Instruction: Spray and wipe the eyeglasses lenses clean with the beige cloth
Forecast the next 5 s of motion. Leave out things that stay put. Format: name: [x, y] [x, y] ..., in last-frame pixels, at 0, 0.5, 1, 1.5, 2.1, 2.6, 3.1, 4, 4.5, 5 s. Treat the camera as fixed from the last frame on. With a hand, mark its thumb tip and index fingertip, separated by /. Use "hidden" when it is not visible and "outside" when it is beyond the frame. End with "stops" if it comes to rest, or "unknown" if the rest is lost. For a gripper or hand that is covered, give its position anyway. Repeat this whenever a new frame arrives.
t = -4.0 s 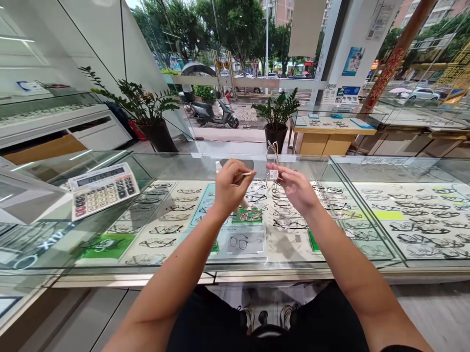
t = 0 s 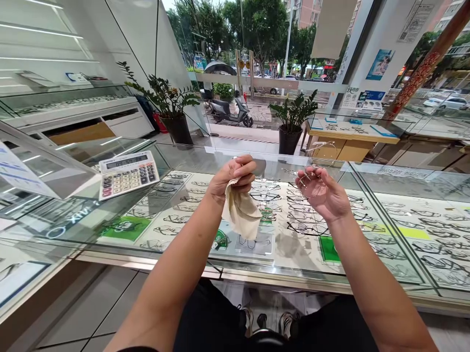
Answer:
beige cleaning cloth: [242, 208] [220, 203] [219, 197] [223, 196] [225, 197] [225, 189] stops
thin rose-gold eyeglasses: [317, 161] [313, 162] [311, 162] [310, 162] [310, 162] [310, 163] [306, 167] [294, 169] [293, 171] [303, 170]
small white spray bottle: [237, 167] [237, 167] [237, 167] [237, 167] [237, 167] [237, 167] [238, 157] [265, 179] [269, 178] [263, 170]
left hand: [242, 171]/[237, 166] [228, 158]/[222, 155] [225, 157]/[217, 154] [230, 157]/[224, 156] [230, 159]/[225, 160] [246, 170]/[238, 163] [249, 157]/[247, 154] [264, 159]/[268, 187] [280, 173]/[274, 182] [271, 168]/[266, 172]
right hand: [322, 170]/[319, 174] [319, 171]/[317, 175] [317, 170]/[314, 174] [316, 171]/[314, 174] [316, 173]/[313, 174] [316, 174]/[312, 174] [314, 173]/[311, 175] [292, 181]/[291, 184] [286, 184]/[287, 189] [299, 174]/[299, 178]

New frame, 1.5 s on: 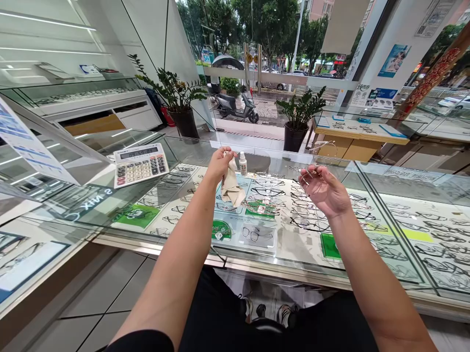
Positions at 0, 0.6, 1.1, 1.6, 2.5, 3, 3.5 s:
thin rose-gold eyeglasses: [316, 158] [316, 159] [316, 159] [312, 164] [300, 166] [299, 167] [309, 167]
small white spray bottle: [243, 164] [243, 164] [243, 164] [245, 152] [271, 174] [275, 173] [269, 165]
left hand: [237, 152]/[231, 151] [236, 154]/[232, 154] [251, 165]/[245, 158] [256, 153]/[254, 150] [271, 154]/[274, 182] [286, 168]/[279, 177] [277, 163]/[272, 167]
right hand: [322, 168]/[320, 171] [322, 169]/[318, 171] [321, 170]/[318, 171] [319, 170]/[316, 172] [297, 177]/[296, 180] [291, 180]/[292, 184] [305, 170]/[304, 175]

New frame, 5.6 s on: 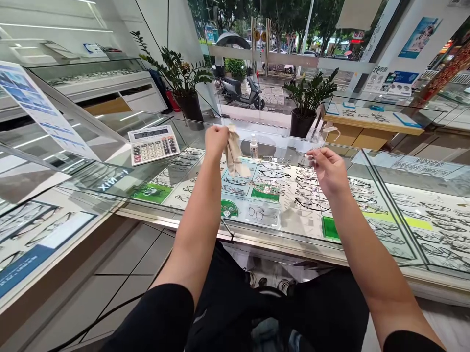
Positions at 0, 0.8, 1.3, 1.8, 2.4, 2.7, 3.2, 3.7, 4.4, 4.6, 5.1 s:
beige cleaning cloth: hidden [322, 97] [329, 98] [335, 108] [334, 99] [329, 109] [320, 110] [297, 106] [302, 109] [298, 113] [298, 111]
thin rose-gold eyeglasses: [320, 145] [354, 90] [342, 88] [340, 76] [332, 91] [333, 94] [325, 91] [312, 109] stops
right hand: [311, 153]/[312, 155] [378, 42]/[362, 61] [350, 62]/[340, 76] [356, 51]/[339, 74] [347, 61]/[328, 78] [353, 60]/[339, 80] [339, 64]/[330, 81] [314, 95]/[316, 108] [308, 101]/[307, 115] [310, 98]/[305, 114] [310, 96]/[304, 114]

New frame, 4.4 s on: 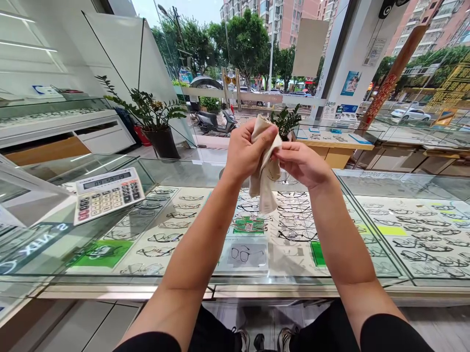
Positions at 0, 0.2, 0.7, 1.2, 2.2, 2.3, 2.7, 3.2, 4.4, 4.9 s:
beige cleaning cloth: [266, 163] [264, 166] [261, 166] [243, 162] [253, 161] [253, 160] [253, 164] [253, 160] [250, 157] [250, 157]
thin rose-gold eyeglasses: [279, 156] [278, 156] [277, 156] [282, 137] [288, 142] [290, 146] [287, 138] [290, 110] [285, 108] [285, 109]
left hand: [281, 126]/[273, 139] [269, 118]/[265, 142] [268, 115]/[267, 138] [246, 104]/[241, 132] [288, 156]/[277, 105] [290, 161]/[283, 109] [287, 155]/[280, 111] [281, 128]/[255, 90] [271, 129]/[246, 89] [272, 120]/[249, 91]
right hand: [273, 150]/[275, 158] [274, 147]/[274, 157] [273, 148]/[272, 158] [292, 131]/[293, 142] [300, 135]/[301, 150] [299, 140]/[302, 155] [313, 126]/[305, 137] [364, 99]/[344, 140] [342, 117]/[332, 134] [333, 121]/[330, 151]

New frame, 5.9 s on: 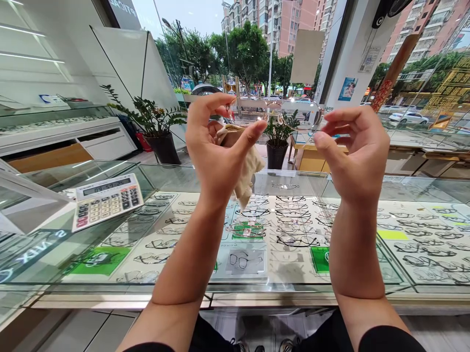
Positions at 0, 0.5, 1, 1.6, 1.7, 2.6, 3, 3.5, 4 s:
beige cleaning cloth: [245, 163] [244, 160] [246, 160] [251, 161] [250, 160] [254, 161] [254, 166] [257, 172] [259, 171]
left hand: [262, 132]/[241, 98] [275, 128]/[241, 106] [272, 132]/[239, 98] [264, 129]/[229, 92] [263, 128]/[227, 95] [271, 130]/[234, 100] [273, 133]/[240, 105] [269, 131]/[248, 111] [270, 129]/[243, 113]
right hand: [315, 135]/[325, 125] [298, 139]/[307, 115] [296, 135]/[311, 107] [296, 133]/[306, 100] [294, 134]/[307, 100] [321, 116]/[313, 115] [320, 115]/[304, 115] [322, 113]/[316, 118] [315, 116]/[306, 121]

